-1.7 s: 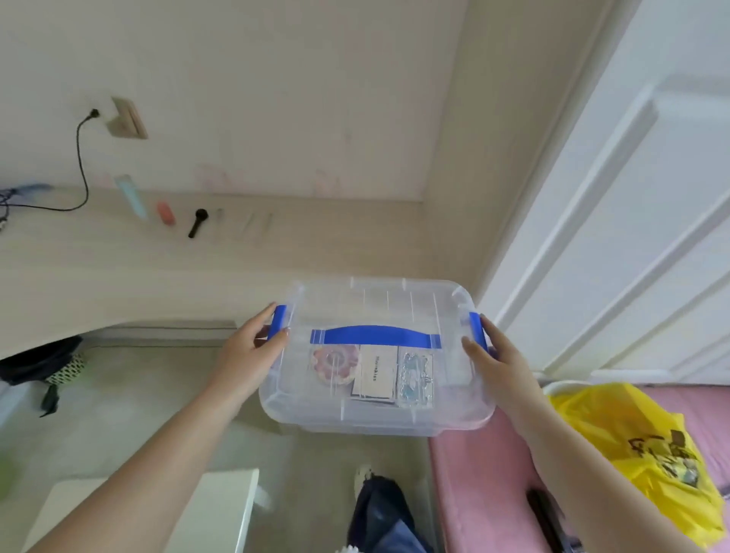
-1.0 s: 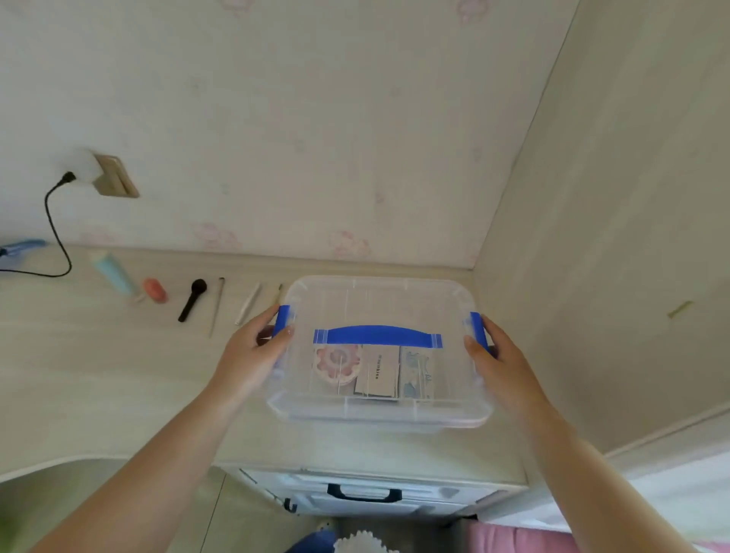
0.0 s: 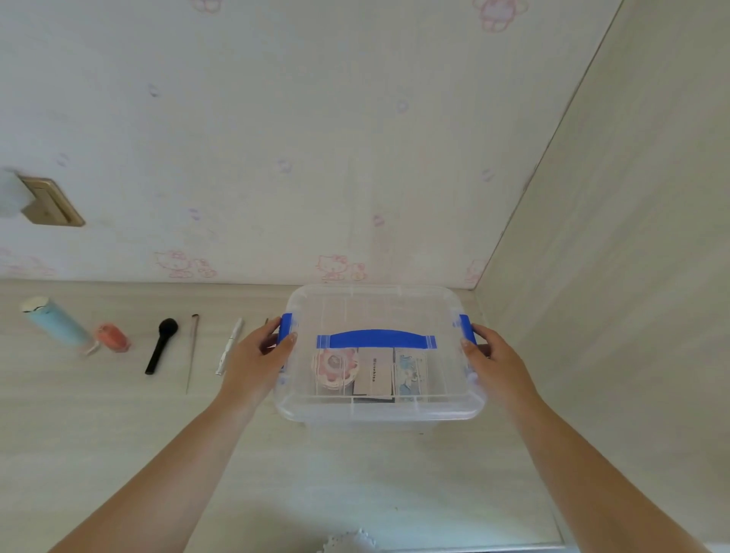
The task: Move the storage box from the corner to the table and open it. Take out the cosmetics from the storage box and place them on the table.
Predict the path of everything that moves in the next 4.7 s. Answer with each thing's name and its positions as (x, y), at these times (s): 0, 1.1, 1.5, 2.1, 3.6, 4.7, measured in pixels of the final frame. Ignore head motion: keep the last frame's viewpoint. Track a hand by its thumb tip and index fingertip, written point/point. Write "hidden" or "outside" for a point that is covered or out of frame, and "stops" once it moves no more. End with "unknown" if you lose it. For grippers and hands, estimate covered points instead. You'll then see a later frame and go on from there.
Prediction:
clear box lid with blue handle: (376, 348) (377, 348) (376, 349) (375, 307) (376, 292) (377, 283)
round pink and white cake-shaped compact: (336, 368) (336, 368) (336, 368) (336, 368) (336, 368) (350, 374)
left hand: (294, 334)/(296, 315) (269, 342)/(285, 351) (323, 412)/(287, 346) (303, 347)/(272, 294) (328, 266)/(303, 265) (343, 388)/(346, 339)
right hand: (462, 335)/(464, 323) (483, 348)/(466, 348) (440, 421)/(462, 356) (445, 353)/(475, 303) (427, 266)/(449, 262) (366, 363)/(362, 350)

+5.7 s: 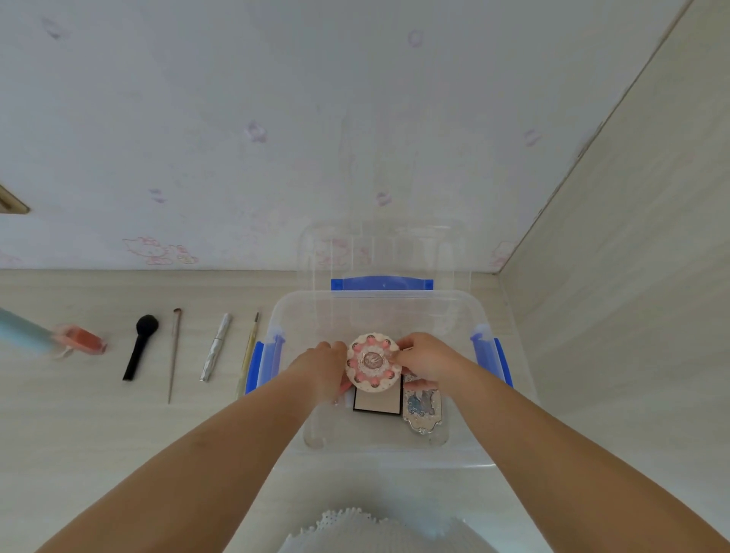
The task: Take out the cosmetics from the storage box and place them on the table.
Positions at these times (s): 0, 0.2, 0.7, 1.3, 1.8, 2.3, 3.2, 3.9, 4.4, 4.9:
round pink and white cake-shaped compact: (373, 361) (376, 359) (381, 337) (287, 350) (68, 391) (57, 428) (67, 418) (61, 415) stops
small round pink blush compact: (344, 387) (346, 386) (346, 360) (208, 380) (17, 437) (19, 425) (25, 415) stops
cream rectangular Moonkiss palette with black edge: (378, 399) (378, 399) (378, 399) (378, 399) (378, 399) (378, 399) (378, 399) (378, 399) (378, 399) (379, 382)
left hand: (334, 397)/(335, 358) (338, 375)/(334, 357) (353, 359)/(335, 340) (216, 391)/(200, 363) (2, 447)/outside outside/(5, 413) (24, 430)/(16, 391) (105, 340)/(112, 322) (314, 341)/(321, 330) (385, 352)/(369, 354)
right hand: (386, 353)/(387, 354) (389, 350)/(391, 348) (395, 323)/(396, 316) (309, 334)/(300, 334) (85, 380)/(104, 368) (74, 423)/(90, 413) (91, 405)/(105, 397) (228, 320)/(202, 313) (430, 340)/(422, 332) (420, 369)/(421, 375)

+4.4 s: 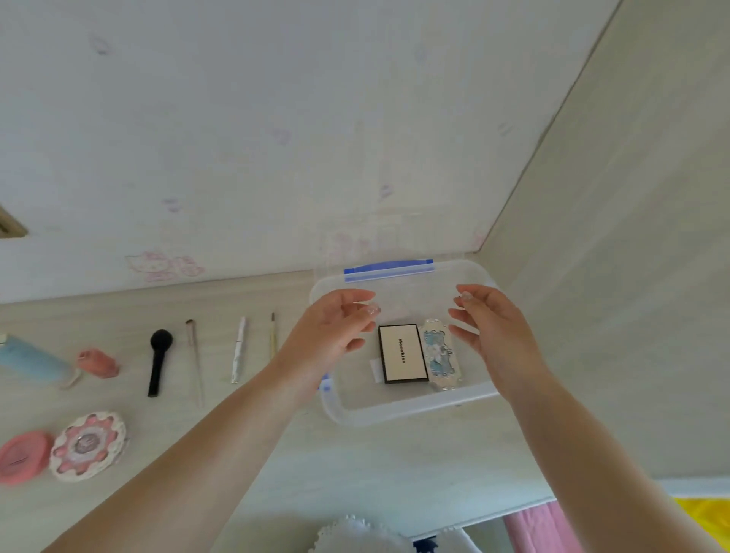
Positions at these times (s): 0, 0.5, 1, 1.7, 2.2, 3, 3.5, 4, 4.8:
cream rectangular Moonkiss palette with black edge: (403, 352) (406, 352) (396, 354) (396, 350) (379, 295) (86, 467) (159, 466) (161, 443) (156, 435)
ornate blue and cream oblong palette: (440, 353) (445, 355) (436, 355) (431, 352) (429, 301) (179, 439) (221, 449) (220, 431) (220, 431)
left hand: (372, 305)/(375, 295) (410, 322)/(390, 331) (390, 332)/(379, 340) (399, 344)/(386, 336) (370, 293)/(373, 281) (93, 462)/(100, 442) (160, 465)/(165, 448) (181, 450)/(143, 405) (176, 442)/(151, 404)
right hand: (461, 294)/(454, 288) (440, 334)/(439, 342) (432, 334)/(436, 325) (434, 341)/(427, 339) (430, 283)/(417, 273) (201, 409)/(203, 398) (241, 425)/(245, 413) (219, 437)/(250, 377) (220, 432)/(247, 379)

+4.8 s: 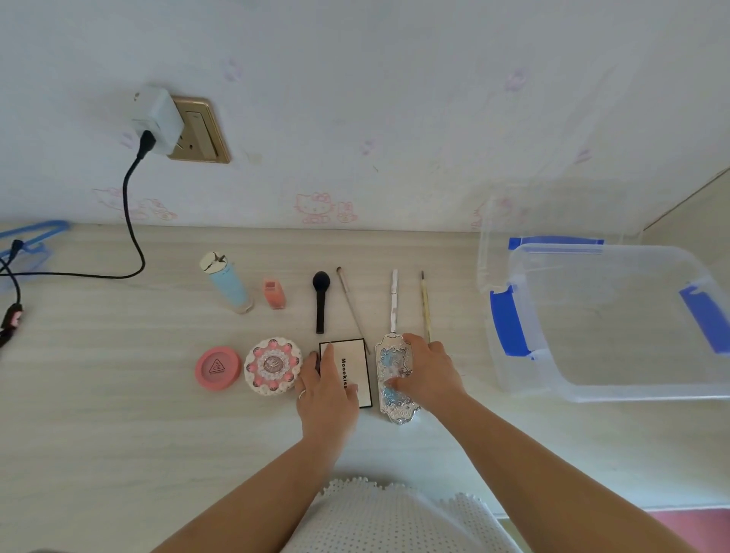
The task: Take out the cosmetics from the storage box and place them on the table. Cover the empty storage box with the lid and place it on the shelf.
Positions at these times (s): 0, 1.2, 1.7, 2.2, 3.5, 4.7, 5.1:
clear plastic storage box with blue latches: (608, 323) (608, 323) (608, 323) (608, 323) (608, 323) (619, 337) (623, 328)
clear box lid with blue handle: (557, 231) (557, 231) (557, 241) (570, 209) (647, 317) (611, 316) (614, 307)
cream rectangular Moonkiss palette with black edge: (347, 371) hidden hidden hidden (367, 379) stops
ornate blue and cream oblong palette: (396, 377) (439, 384) stops
left hand: (349, 379)/(324, 340) (525, 209)/(493, 188) (515, 232)/(470, 221) (507, 216)/(480, 178) (564, 328)/(580, 327) (549, 324)/(544, 323) (541, 306)/(518, 278)
right hand: (386, 378)/(405, 332) (660, 205)/(671, 185) (630, 218)/(634, 210) (674, 199)/(681, 183) outside (719, 318)/(697, 312) (726, 311)/(716, 300)

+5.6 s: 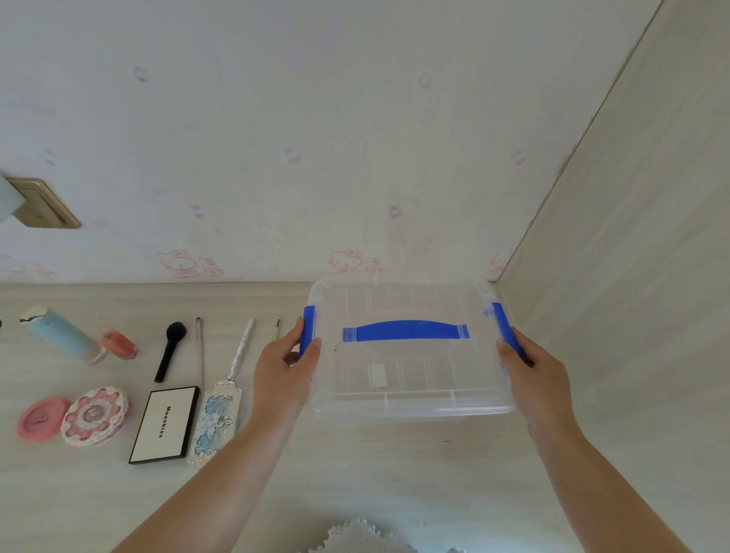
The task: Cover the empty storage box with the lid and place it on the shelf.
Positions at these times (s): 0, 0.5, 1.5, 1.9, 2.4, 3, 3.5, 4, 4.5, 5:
clear plastic storage box with blue latches: (407, 361) (405, 362) (364, 289) hidden hidden hidden hidden hidden hidden hidden
clear box lid with blue handle: (407, 342) (406, 343) (298, 127) hidden hidden hidden hidden hidden hidden hidden
left hand: (315, 339)/(309, 315) (319, 351)/(310, 328) (207, 277)/(143, 56) unknown
right hand: (502, 340)/(503, 322) (501, 339)/(492, 354) (666, 291)/(603, 183) unknown

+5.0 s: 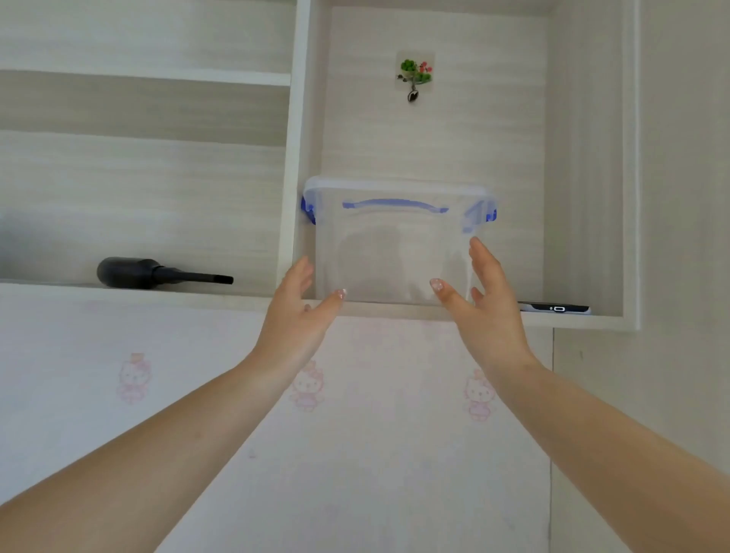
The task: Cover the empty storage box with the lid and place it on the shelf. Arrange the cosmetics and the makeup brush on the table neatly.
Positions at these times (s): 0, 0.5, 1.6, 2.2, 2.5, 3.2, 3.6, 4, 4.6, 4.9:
left hand: (340, 287)/(311, 250) outside/(163, 520) outside outside outside outside outside outside outside outside
right hand: (434, 279)/(471, 235) (271, 546)/(287, 473) outside outside outside outside outside outside outside outside

